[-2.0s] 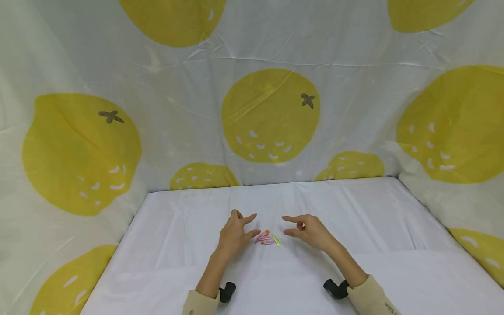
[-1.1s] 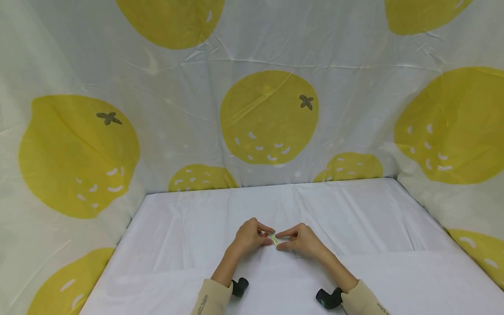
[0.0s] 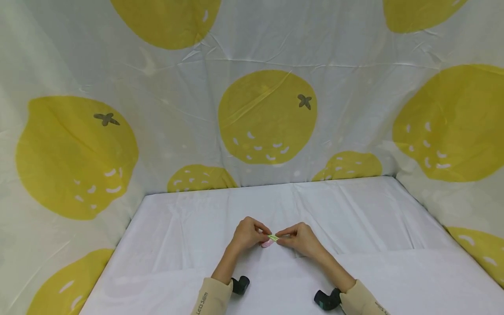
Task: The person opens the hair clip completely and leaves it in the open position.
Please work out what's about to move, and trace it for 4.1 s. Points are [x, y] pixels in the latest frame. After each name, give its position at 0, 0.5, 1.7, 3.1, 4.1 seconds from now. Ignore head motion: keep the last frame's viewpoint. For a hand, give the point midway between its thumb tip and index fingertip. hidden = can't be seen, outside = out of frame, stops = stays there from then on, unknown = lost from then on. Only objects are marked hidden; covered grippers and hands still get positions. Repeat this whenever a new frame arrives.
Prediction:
light green hair clip: [273, 237] [274, 236] [275, 234] [274, 221] [272, 220]
left hand: [264, 238] [265, 237] [265, 234] [264, 224] [261, 221]
right hand: [272, 240] [272, 238] [274, 234] [275, 223] [273, 223]

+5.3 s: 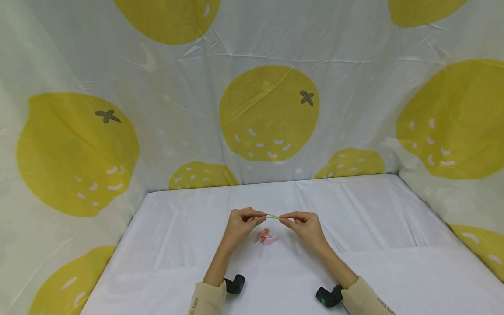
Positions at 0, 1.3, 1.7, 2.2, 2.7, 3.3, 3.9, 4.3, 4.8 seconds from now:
light green hair clip: [273, 217] [266, 203] stops
left hand: [261, 218] [255, 202] [255, 205] [255, 207] [253, 207] [252, 221] [254, 233] [254, 238] [256, 239]
right hand: [275, 220] [268, 204] [267, 204] [267, 204] [270, 206] [273, 219] [267, 231] [266, 233] [264, 235]

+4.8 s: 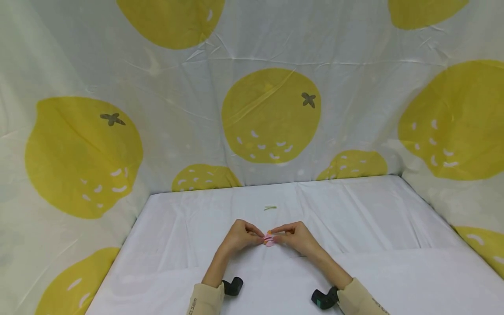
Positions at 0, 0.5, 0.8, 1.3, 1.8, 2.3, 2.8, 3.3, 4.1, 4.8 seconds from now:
pink hair clip: [268, 238] [269, 238] [269, 236] [269, 232] [270, 226] [270, 227] [271, 226] stops
left hand: [258, 240] [261, 240] [259, 239] [259, 234] [259, 228] stops
right hand: [267, 237] [267, 238] [268, 237] [269, 234] [271, 227] [269, 232] [270, 232] [272, 227] stops

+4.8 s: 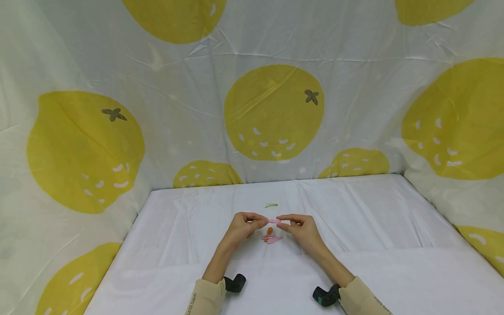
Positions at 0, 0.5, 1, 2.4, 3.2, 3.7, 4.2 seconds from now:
pink hair clip: [273, 221] [273, 220] [273, 220] [273, 220] [273, 220] [272, 212] [272, 209]
left hand: [262, 223] [263, 221] [262, 221] [263, 224] [264, 222] [262, 215] [262, 211]
right hand: [272, 222] [272, 223] [272, 222] [274, 222] [274, 219] [273, 213] [272, 209]

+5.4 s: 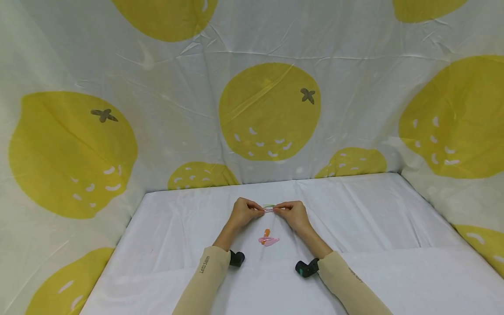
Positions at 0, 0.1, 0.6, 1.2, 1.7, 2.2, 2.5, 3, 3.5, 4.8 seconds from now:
left hand: [258, 213] [258, 212] [258, 212] [255, 218] [256, 236] [256, 241] [256, 242] [256, 245] [257, 244] [262, 232]
right hand: [269, 209] [269, 209] [269, 209] [274, 216] [273, 234] [271, 240] [270, 241] [269, 243] [270, 245] [270, 232]

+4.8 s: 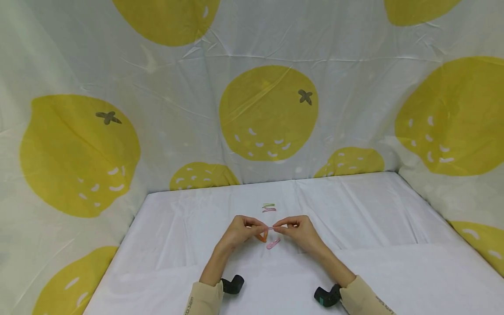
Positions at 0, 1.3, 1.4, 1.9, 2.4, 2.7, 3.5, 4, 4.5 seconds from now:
pink hair clip: [270, 227] [270, 224] [269, 225] [270, 224] [275, 239] [276, 232] [273, 222] stops
left hand: [262, 230] [261, 222] [260, 221] [263, 222] [269, 239] [269, 240] [262, 224] stops

